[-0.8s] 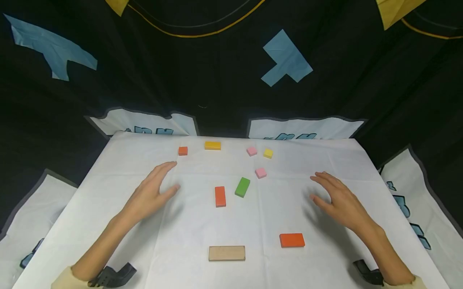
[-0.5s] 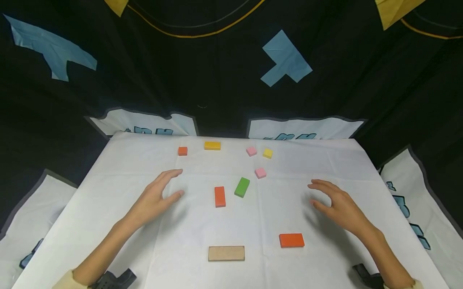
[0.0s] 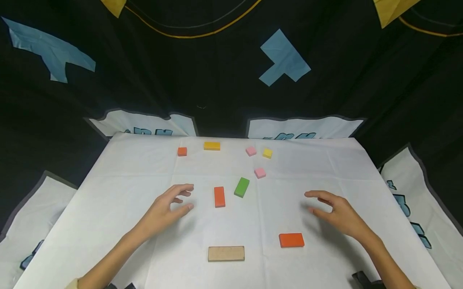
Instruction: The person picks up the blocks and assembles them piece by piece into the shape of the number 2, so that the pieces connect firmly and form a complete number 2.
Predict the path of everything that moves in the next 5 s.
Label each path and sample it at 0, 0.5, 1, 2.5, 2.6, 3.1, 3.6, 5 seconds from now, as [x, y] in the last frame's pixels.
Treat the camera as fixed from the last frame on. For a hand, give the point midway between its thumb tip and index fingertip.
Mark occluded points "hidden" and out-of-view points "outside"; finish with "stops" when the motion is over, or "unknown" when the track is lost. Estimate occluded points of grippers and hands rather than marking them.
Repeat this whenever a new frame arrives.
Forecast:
long natural wood block: [226, 254] [226, 254] [226, 254] [227, 252] [228, 250] [232, 237] [234, 226] [234, 226]
orange-red rectangular block: [292, 240] [292, 240] [292, 240] [291, 239] [292, 239] [292, 240] [291, 239] [280, 233]
left hand: [188, 196] [200, 222] [209, 244] [214, 250] [214, 248] [218, 236] [221, 226] [221, 226]
right hand: [300, 202] [296, 217] [288, 234] [287, 240] [287, 240] [288, 240] [288, 239] [276, 234]

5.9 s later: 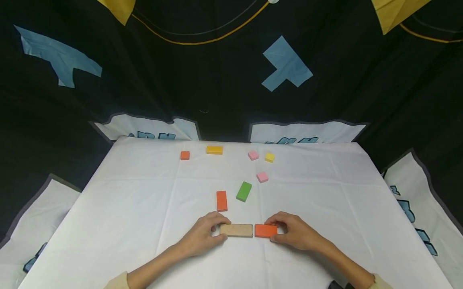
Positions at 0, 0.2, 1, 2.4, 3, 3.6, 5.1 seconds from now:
left hand: [223, 230] [223, 230] [223, 230] [223, 229] [214, 214] [213, 200] [217, 203]
right hand: [262, 232] [260, 231] [252, 231] [246, 232] stops

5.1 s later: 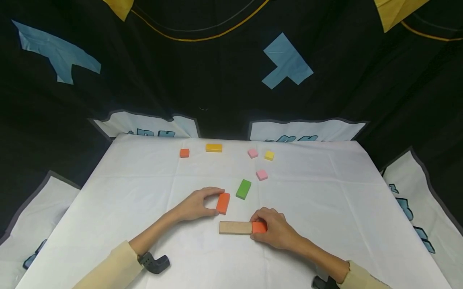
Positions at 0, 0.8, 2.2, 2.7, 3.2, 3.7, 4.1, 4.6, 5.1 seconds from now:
orange-red rectangular block: [223, 203] [229, 209] stops
left hand: [216, 201] [221, 207] [224, 209] [224, 210] [223, 213] [223, 219] [222, 222] [220, 225] [220, 225]

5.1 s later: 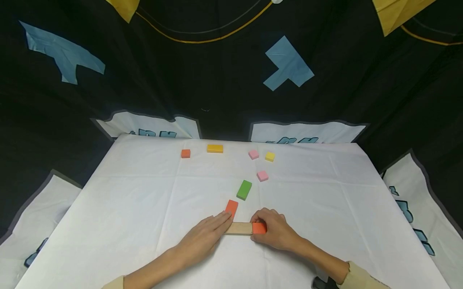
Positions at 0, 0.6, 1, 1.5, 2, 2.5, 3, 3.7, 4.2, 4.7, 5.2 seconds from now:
right hand: [246, 230] [244, 214] [245, 198] [243, 190] [241, 190] [239, 190] [237, 191] [235, 192] stops

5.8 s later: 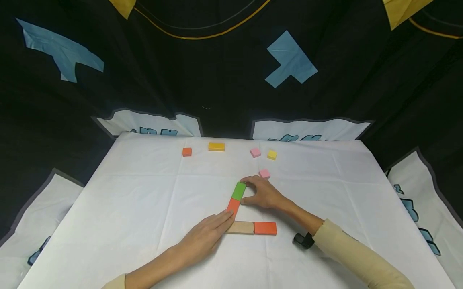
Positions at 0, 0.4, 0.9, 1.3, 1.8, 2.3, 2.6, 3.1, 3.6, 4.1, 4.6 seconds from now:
small pink square block: [265, 173] [265, 173] [265, 173] [265, 173] [265, 173] [265, 173] [264, 173] [262, 173] [259, 174] [251, 175] [246, 175]

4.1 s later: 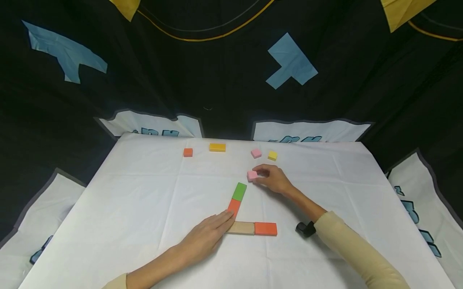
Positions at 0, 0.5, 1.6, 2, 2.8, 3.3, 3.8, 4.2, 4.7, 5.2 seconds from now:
right hand: [247, 175] [242, 176] [239, 177] [239, 177] [239, 178] [239, 178] [239, 178] [241, 175] [255, 164] [266, 155]

